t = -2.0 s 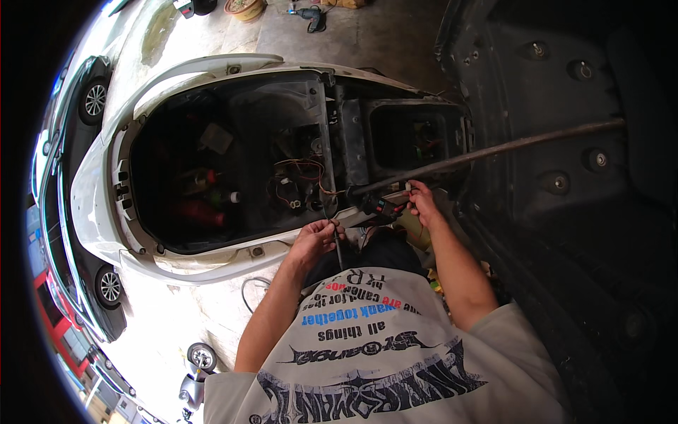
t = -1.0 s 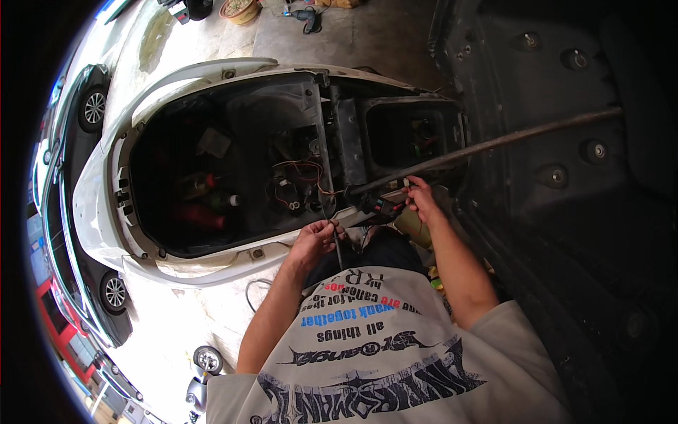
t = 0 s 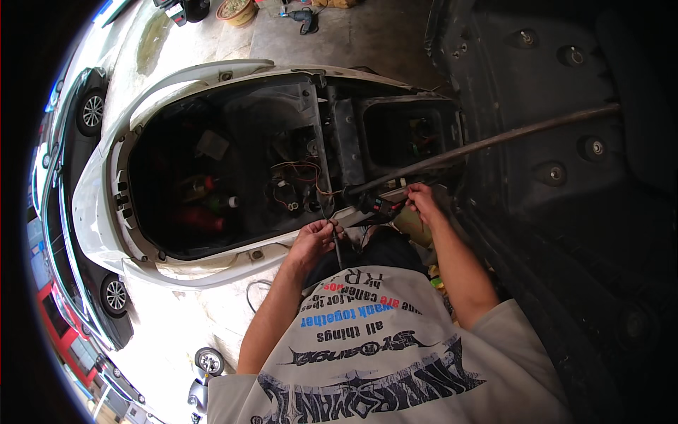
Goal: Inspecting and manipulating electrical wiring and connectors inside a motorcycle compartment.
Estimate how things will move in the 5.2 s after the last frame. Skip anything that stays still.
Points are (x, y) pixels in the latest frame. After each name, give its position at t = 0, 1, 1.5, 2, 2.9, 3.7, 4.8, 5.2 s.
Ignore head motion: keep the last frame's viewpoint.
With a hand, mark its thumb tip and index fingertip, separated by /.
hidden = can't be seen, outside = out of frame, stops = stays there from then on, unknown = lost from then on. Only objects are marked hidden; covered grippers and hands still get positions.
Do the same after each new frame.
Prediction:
red test probe: (403, 191) (398, 182) (397, 184) (400, 199) (389, 191) stops
right hand: (410, 196)/(406, 188) (398, 187)/(395, 180) (396, 186)/(391, 187) (396, 192)/(389, 191) (394, 202)/(387, 191) (392, 203)/(385, 193) stops

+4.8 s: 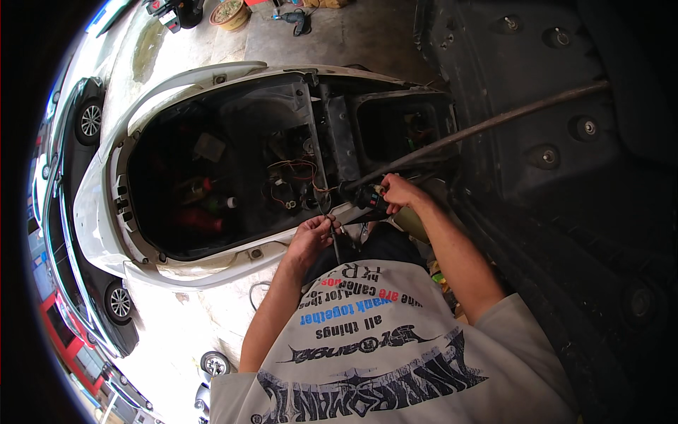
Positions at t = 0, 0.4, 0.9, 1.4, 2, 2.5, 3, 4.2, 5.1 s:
red test probe: (383, 187) (384, 187) (384, 188) (383, 188) (383, 188) (383, 188) (384, 187) (390, 183) (405, 180)
right hand: (388, 198)/(382, 188) (385, 195)/(383, 188) (384, 194)/(383, 189) (386, 196)/(382, 189) (389, 197)/(383, 187) (385, 196)/(383, 187) (385, 195)/(383, 187) (392, 192)/(389, 184) (412, 183)/(408, 178)

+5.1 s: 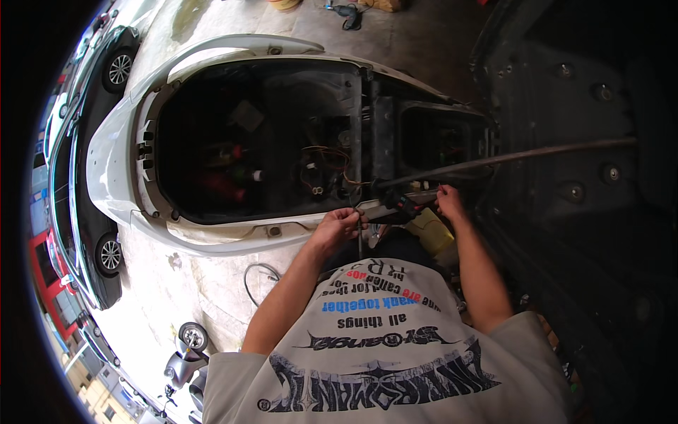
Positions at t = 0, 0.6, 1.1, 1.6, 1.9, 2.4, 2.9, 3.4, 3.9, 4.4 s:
red test probe: (432, 191) (413, 205) (334, 135) (331, 156) (331, 161) (330, 162) stops
right hand: (438, 195)/(435, 190) (420, 210)/(410, 202) (327, 126)/(319, 123) (336, 158)/(332, 156) (335, 163)/(331, 159) (331, 163)/(328, 160) (329, 166)/(327, 163) stops

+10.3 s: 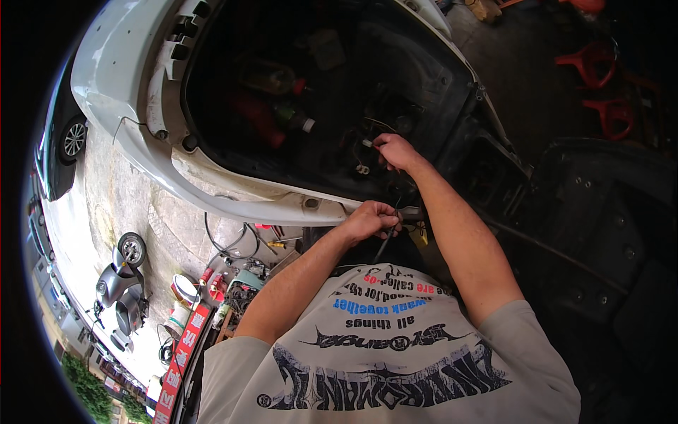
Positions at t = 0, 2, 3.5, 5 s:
black test probe: (385, 244) (383, 245) (405, 215) hidden
red test probe: (376, 145) (377, 144) (436, 242) (456, 208)
left hand: (398, 220)/(400, 221) (397, 221)/(400, 221) (412, 204)/(413, 204) (442, 228)/(439, 210)
right hand: (383, 149)/(373, 144) (380, 145)/(372, 145) (429, 248)/(431, 242) (447, 209)/(455, 204)

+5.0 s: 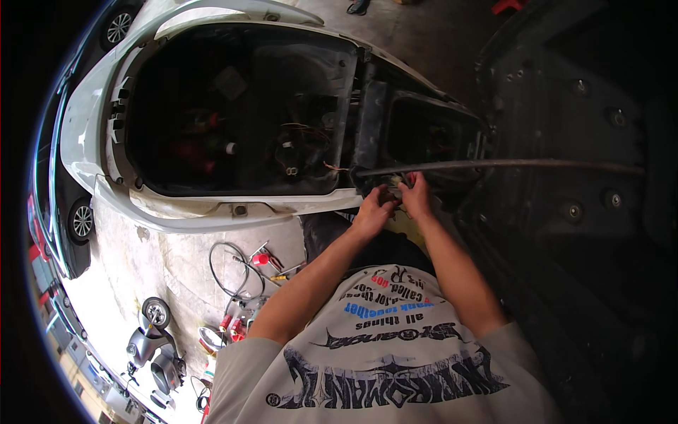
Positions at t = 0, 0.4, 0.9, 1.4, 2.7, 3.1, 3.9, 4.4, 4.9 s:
black test probe: hidden hidden hidden (419, 202) (394, 194) stops
left hand: (393, 204)/(388, 188) (397, 203)/(383, 174) (399, 202)/(390, 179) stops
right hand: (400, 185)/(408, 177) (399, 193)/(397, 185) (403, 195)/(403, 189) (421, 206)/(418, 208) (398, 200)/(395, 207) (398, 197)/(398, 204) (397, 196)/(399, 201) (400, 198)/(401, 205) (399, 200)/(403, 207)

